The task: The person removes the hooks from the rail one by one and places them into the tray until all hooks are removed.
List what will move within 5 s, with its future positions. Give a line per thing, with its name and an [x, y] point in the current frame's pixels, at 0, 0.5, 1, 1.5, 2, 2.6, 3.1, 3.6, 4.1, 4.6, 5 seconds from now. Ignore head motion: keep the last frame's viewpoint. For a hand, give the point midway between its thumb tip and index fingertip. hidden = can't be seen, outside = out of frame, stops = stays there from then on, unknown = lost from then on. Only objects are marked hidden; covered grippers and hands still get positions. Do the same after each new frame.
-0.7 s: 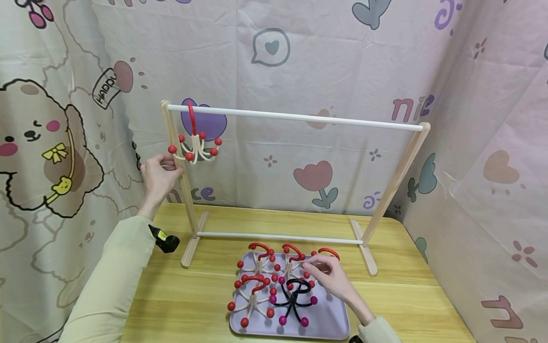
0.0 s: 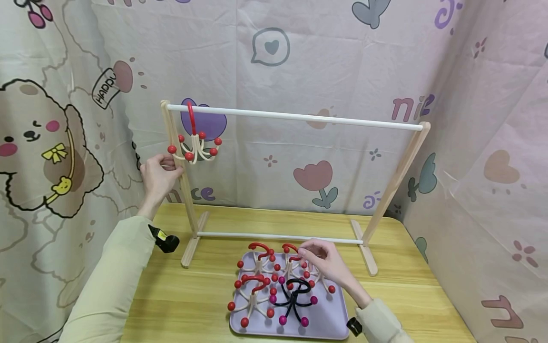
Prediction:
right hand: [295, 255] [283, 238] [268, 215] [255, 200] [242, 184] [221, 163] [208, 145] [194, 134] [186, 126] [184, 124] [191, 122]

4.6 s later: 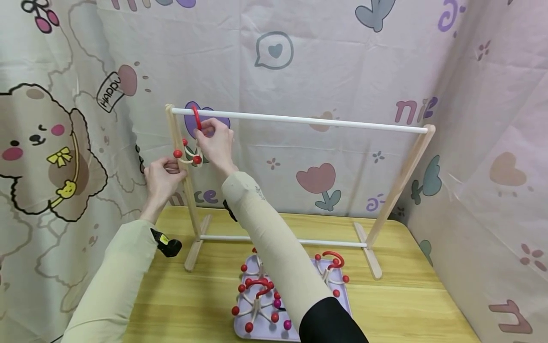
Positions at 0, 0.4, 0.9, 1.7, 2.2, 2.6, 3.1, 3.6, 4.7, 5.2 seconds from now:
cream multi-prong hanger with red hook and red ball tips: [199, 147] [203, 143] [212, 140] [260, 173] [292, 204] [321, 232] [337, 263] [345, 286] [341, 309] [338, 310]
right hand: [189, 127] [195, 125] [207, 124] [262, 162] [298, 195] [329, 225] [348, 257] [355, 280] [351, 302] [349, 303]

